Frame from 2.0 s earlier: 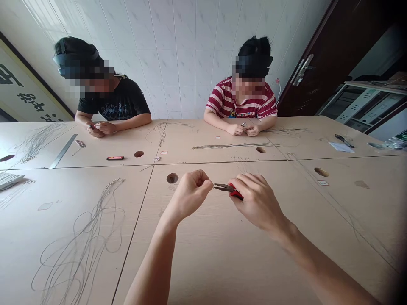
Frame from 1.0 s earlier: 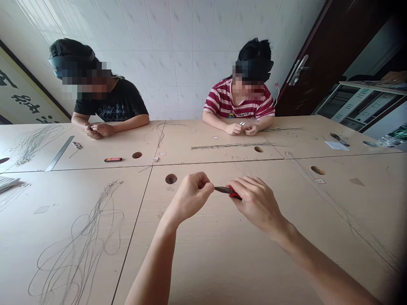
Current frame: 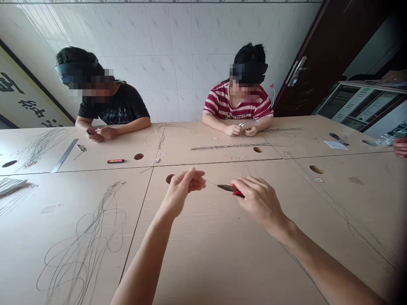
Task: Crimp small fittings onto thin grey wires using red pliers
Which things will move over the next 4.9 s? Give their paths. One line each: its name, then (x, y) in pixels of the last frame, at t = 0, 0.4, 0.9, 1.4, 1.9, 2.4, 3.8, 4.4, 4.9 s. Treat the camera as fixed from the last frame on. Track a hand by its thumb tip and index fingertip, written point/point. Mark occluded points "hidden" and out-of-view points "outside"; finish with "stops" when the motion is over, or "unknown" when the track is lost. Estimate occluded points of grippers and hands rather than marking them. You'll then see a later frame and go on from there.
red-handled pliers: (234, 190) (226, 198) (222, 203) (220, 203) (218, 205) (217, 209) (229, 209) (239, 212) (250, 228)
thin grey wire: (213, 184) (208, 194) (204, 201) (203, 199) (201, 202) (201, 207) (213, 214) (223, 221) (230, 235)
left hand: (199, 172)/(205, 180) (191, 172)/(182, 186) (194, 175)/(181, 186) (191, 177)/(186, 185) (183, 193)/(195, 192) (198, 208)/(197, 212) (210, 213)/(202, 217) (222, 222)/(213, 221) (231, 238)/(221, 232)
right hand: (242, 188)/(235, 193) (234, 196)/(230, 202) (231, 200)/(227, 208) (223, 202)/(224, 210) (213, 207)/(224, 214) (208, 211)/(216, 216) (215, 217)/(210, 213) (227, 221)/(224, 223) (234, 239)/(232, 235)

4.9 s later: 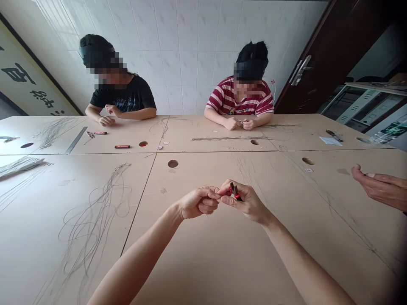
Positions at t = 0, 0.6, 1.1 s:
red-handled pliers: (235, 191) (227, 188) (227, 193)
thin grey wire: (219, 197) (212, 192) (214, 190)
left hand: (220, 199)/(212, 196) (213, 192)/(209, 191) (212, 191)/(206, 191)
right hand: (222, 199)/(221, 199) (214, 194)/(212, 192) (217, 192)/(214, 191)

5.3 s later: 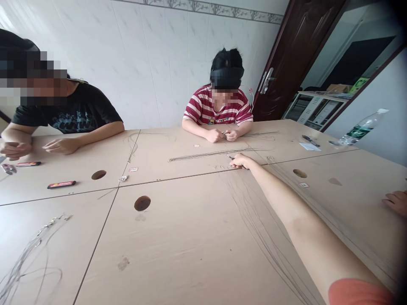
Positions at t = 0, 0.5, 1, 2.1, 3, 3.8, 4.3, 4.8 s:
red-handled pliers: (235, 161) (237, 159) hidden (205, 206) (184, 214) (65, 247) (72, 244) (75, 243)

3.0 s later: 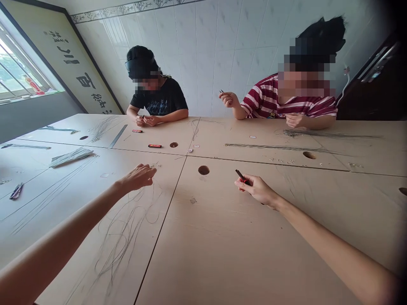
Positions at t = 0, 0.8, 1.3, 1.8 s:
red-handled pliers: (244, 179) (162, 177) stops
left hand: (149, 180)/(148, 181) (152, 181)/(152, 185) (145, 182)/(150, 180) (152, 187)/(153, 189)
right hand: (234, 182)/(239, 187) (150, 177)/(152, 180) (153, 178)/(155, 181) (155, 177)/(158, 179)

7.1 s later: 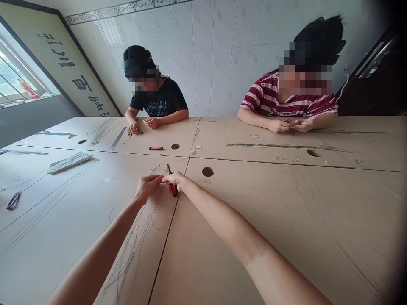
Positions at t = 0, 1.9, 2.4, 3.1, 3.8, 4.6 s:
red-handled pliers: (172, 180) (171, 181) (173, 180) (180, 179) (217, 152) (337, 158)
thin grey wire: hidden (151, 212) (152, 209) (166, 180) (183, 170) (242, 177)
left hand: (164, 175)/(164, 178) (160, 178)/(159, 180) (144, 178)/(145, 177) (168, 194)/(160, 184) unknown
right hand: (160, 177)/(161, 179) (159, 178)/(161, 181) (161, 177)/(161, 180) (168, 172)/(168, 175) (203, 145)/(206, 147) (323, 142)/(330, 152)

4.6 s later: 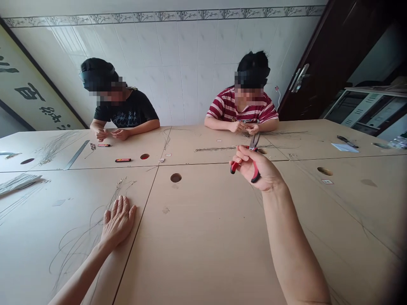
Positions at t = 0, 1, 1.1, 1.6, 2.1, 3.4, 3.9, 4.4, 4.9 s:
red-handled pliers: (251, 158) (240, 162) (238, 163) (229, 166) (222, 170) (221, 172) (219, 173) stops
thin grey wire: (191, 180) (211, 191) (211, 191) (204, 193) (197, 198) (202, 199) (200, 197) (200, 197) (207, 197)
left hand: (133, 207)/(125, 198) (113, 184)/(117, 185) (131, 168)/(134, 166) (204, 168)/(210, 164) (203, 169)/(205, 175) (201, 172)/(204, 180) (201, 172)/(204, 182) (199, 169)/(202, 177) (199, 170)/(202, 176)
right hand: (240, 147)/(248, 153) (230, 155)/(234, 165) (226, 157)/(230, 166) (217, 162)/(218, 169) (210, 167)/(216, 176) (208, 171)/(209, 178) (206, 172)/(208, 178) (203, 173)/(200, 175) (203, 172)/(204, 178)

